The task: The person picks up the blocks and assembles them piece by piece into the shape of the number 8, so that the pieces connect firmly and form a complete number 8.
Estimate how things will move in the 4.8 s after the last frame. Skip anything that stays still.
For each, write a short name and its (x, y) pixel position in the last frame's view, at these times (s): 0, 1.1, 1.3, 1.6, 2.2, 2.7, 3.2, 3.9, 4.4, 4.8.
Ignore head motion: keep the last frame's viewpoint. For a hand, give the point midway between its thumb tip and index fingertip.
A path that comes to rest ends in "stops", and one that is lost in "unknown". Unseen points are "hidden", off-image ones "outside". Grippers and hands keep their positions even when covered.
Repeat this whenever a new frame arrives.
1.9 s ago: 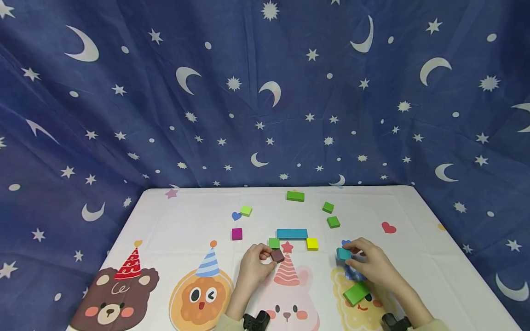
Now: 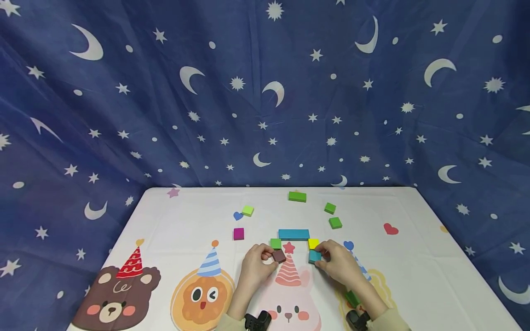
right hand: (315, 258) (313, 257) (314, 257) (314, 257) (315, 257) (321, 256) (334, 258) (349, 280) (355, 289) (356, 293)

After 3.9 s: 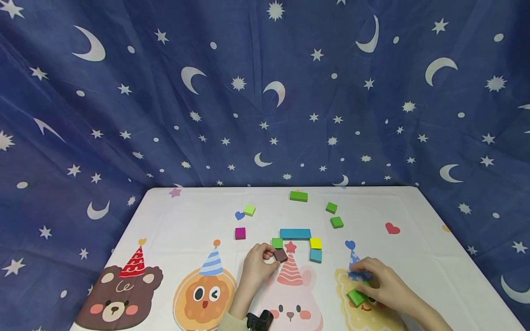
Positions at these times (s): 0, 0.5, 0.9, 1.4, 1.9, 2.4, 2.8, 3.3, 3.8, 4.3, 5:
green rectangular block: (358, 296) (361, 294) (361, 294) (361, 294) (361, 294) (359, 292) (352, 288) (342, 279) (329, 269) (317, 265) (305, 262)
right hand: (351, 279) (356, 289) (357, 292) (358, 294) (358, 294) (356, 292) (349, 287) (339, 280) (327, 271) (316, 266) (305, 262)

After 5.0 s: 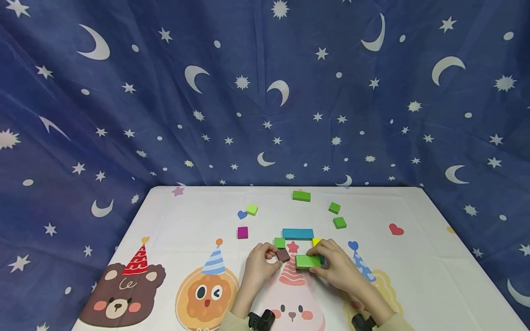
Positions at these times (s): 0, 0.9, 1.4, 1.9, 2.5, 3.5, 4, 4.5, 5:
right hand: (307, 262) (302, 264) (302, 264) (301, 264) (301, 263) (304, 261) (318, 256) (324, 257) (324, 257)

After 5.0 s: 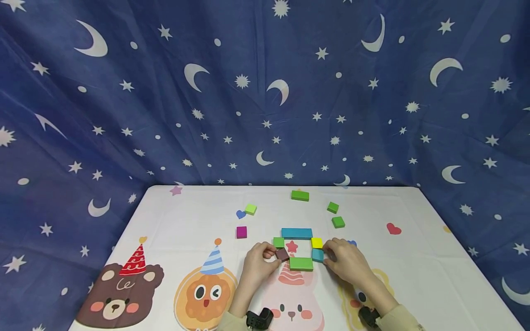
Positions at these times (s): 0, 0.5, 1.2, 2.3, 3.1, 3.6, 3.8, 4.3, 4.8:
left hand: (277, 257) (274, 253) (274, 239) (285, 230) stops
right hand: (322, 256) (323, 256) (333, 246) (341, 222) (337, 222) (337, 222) (337, 222) (336, 222) (330, 221)

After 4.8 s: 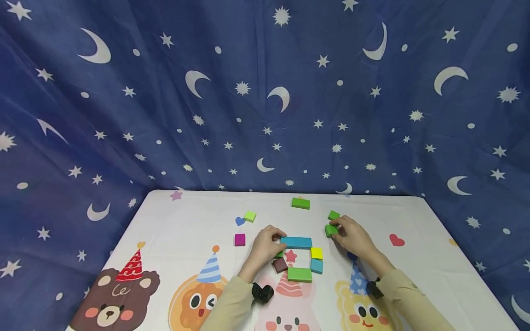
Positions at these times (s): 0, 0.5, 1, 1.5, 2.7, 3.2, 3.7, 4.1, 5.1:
small green cube block: (331, 231) (323, 229) (316, 231) stops
left hand: (285, 240) (285, 240) (285, 241) (285, 241) (285, 241) (285, 241) (285, 240) (280, 236) (251, 233)
right hand: (331, 229) (322, 229) (315, 230) (312, 232) stops

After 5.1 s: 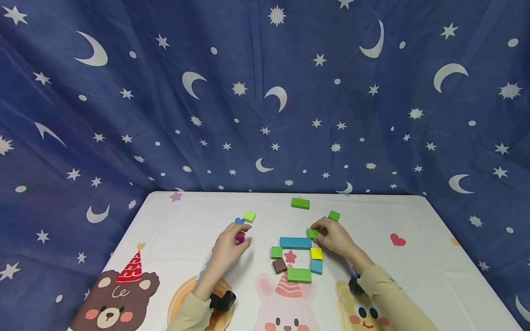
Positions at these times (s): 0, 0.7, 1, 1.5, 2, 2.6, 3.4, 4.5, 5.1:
small magenta cube block: (239, 239) (239, 239) (239, 239) (239, 241) (239, 240) (239, 240) (245, 238) (261, 233) (269, 232)
left hand: (250, 234) (235, 231) (237, 235) (238, 241) (237, 240) (237, 239) (243, 237) (259, 233) (267, 231)

